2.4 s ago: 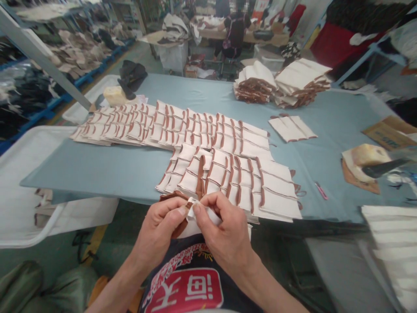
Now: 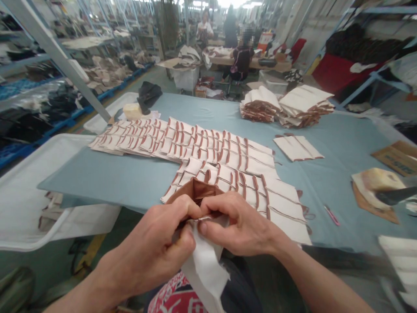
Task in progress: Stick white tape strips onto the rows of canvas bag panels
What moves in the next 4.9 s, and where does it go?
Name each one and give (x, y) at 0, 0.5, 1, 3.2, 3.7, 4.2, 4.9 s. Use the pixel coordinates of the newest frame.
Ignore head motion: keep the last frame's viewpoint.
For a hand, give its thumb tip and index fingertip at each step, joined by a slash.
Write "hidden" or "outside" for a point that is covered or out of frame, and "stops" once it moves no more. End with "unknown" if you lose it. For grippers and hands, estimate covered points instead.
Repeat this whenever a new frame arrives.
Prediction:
cream canvas bag panel with brown lining: (195, 235) (198, 239) (192, 246) (203, 238) (187, 241) (230, 250) (193, 271)
white tape strip: (208, 271) (193, 271) (207, 269) hidden (113, 248) hidden hidden
left hand: (182, 222)/(197, 229) (185, 232)/(202, 236) (193, 222)/(183, 242) unknown
right hand: (203, 227)/(213, 232) (198, 233)/(202, 235) (211, 230)/(208, 238) (230, 237)/(213, 222) (243, 228)/(250, 226) (276, 214)/(270, 220) (215, 239)/(226, 241)

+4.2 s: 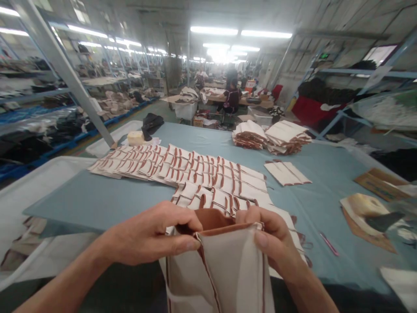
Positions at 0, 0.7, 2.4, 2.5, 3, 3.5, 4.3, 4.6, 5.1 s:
cream canvas bag panel with brown lining: (218, 268) (186, 287) (171, 272) (169, 267) (193, 275) (194, 284) (175, 285) (192, 274) (181, 261)
left hand: (198, 242)/(196, 247) (191, 237)/(192, 252) unknown
right hand: (253, 233)/(253, 241) (206, 258)/(214, 259) (208, 254)/(220, 255) (204, 256)/(216, 260) (192, 250)/(199, 260) (200, 252)/(205, 255) (177, 267)/(199, 264) (200, 227)/(209, 245) (197, 233)/(199, 248)

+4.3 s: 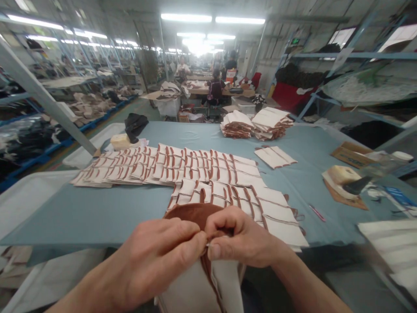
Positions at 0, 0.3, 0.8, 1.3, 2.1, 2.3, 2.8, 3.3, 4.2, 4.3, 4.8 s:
cream canvas bag panel with brown lining: (202, 278) (214, 265) (202, 255) (191, 235) (193, 249) (193, 257) (204, 280) (202, 292) (215, 287) (214, 282) (208, 279)
left hand: (196, 251)/(208, 248) (191, 249)/(214, 230) (209, 223)/(191, 243) (162, 222)/(170, 226) (199, 233)/(191, 249) (196, 238)/(191, 255) (184, 247)/(191, 256) (200, 261)/(200, 282) (207, 260)/(218, 263) (204, 257)/(218, 259) (203, 251)/(203, 266)
right hand: (203, 261)/(218, 254) (214, 219)/(223, 235) (211, 226)/(215, 239) (212, 221)/(220, 224) (200, 238)/(206, 232) (198, 244)/(205, 237) (197, 249)/(204, 255) (209, 261)/(214, 264) (219, 267)/(220, 261) (216, 260)/(218, 254) (212, 258)/(223, 260)

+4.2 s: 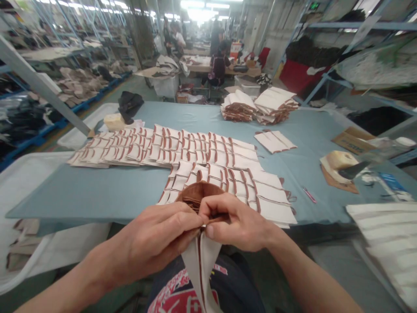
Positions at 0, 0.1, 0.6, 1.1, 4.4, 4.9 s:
cream canvas bag panel with brown lining: (201, 250) (200, 246) (195, 245) (190, 250) hidden hidden
left hand: (195, 228)/(205, 231) (192, 225)/(205, 227) (192, 220)/(191, 234) (193, 229)/(183, 240) unknown
right hand: (206, 234)/(208, 230) (203, 228)/(206, 224) (200, 227)/(211, 228) (197, 228)/(202, 234) outside (387, 255)/(391, 249)

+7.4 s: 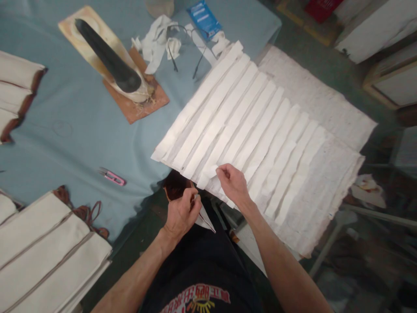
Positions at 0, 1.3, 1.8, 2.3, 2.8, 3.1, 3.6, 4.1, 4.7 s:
cream canvas bag panel with brown lining: (192, 207) (199, 209) (198, 216) outside hidden hidden hidden hidden outside
white tape strip: (237, 126) (251, 90) hidden (131, 139) (165, 263) (180, 247) outside outside outside
left hand: (198, 197)/(198, 190) (201, 193)/(202, 180) (201, 198)/(202, 183) outside unknown
right hand: (218, 169)/(218, 174) outside unknown

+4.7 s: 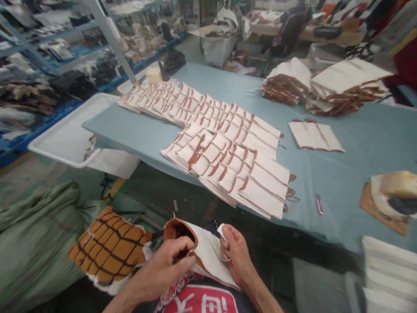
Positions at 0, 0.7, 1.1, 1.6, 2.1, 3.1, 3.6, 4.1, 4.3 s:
cream canvas bag panel with brown lining: (202, 250) (209, 218) (231, 243) (230, 250) (224, 245) (213, 229) (203, 230) (216, 260) (218, 261)
white tape strip: (222, 237) (231, 217) (255, 238) (260, 256) (271, 267) (246, 255) (252, 266) (259, 284) (255, 287)
left hand: (194, 256)/(189, 263) (205, 206)/(214, 216) (227, 211)/(229, 231) (221, 217)/(227, 233) (224, 218)/(216, 242) (221, 221)/(222, 228) (213, 227)/(221, 233) (214, 243)/(223, 258) (213, 239)/(218, 250)
right hand: (221, 228)/(220, 236) (231, 210)/(230, 223) (239, 215)/(237, 228) (235, 220)/(237, 228) (233, 225)/(238, 232) (224, 217)/(228, 224) (220, 222)/(228, 226) (219, 242)/(225, 237) (217, 236)/(226, 237)

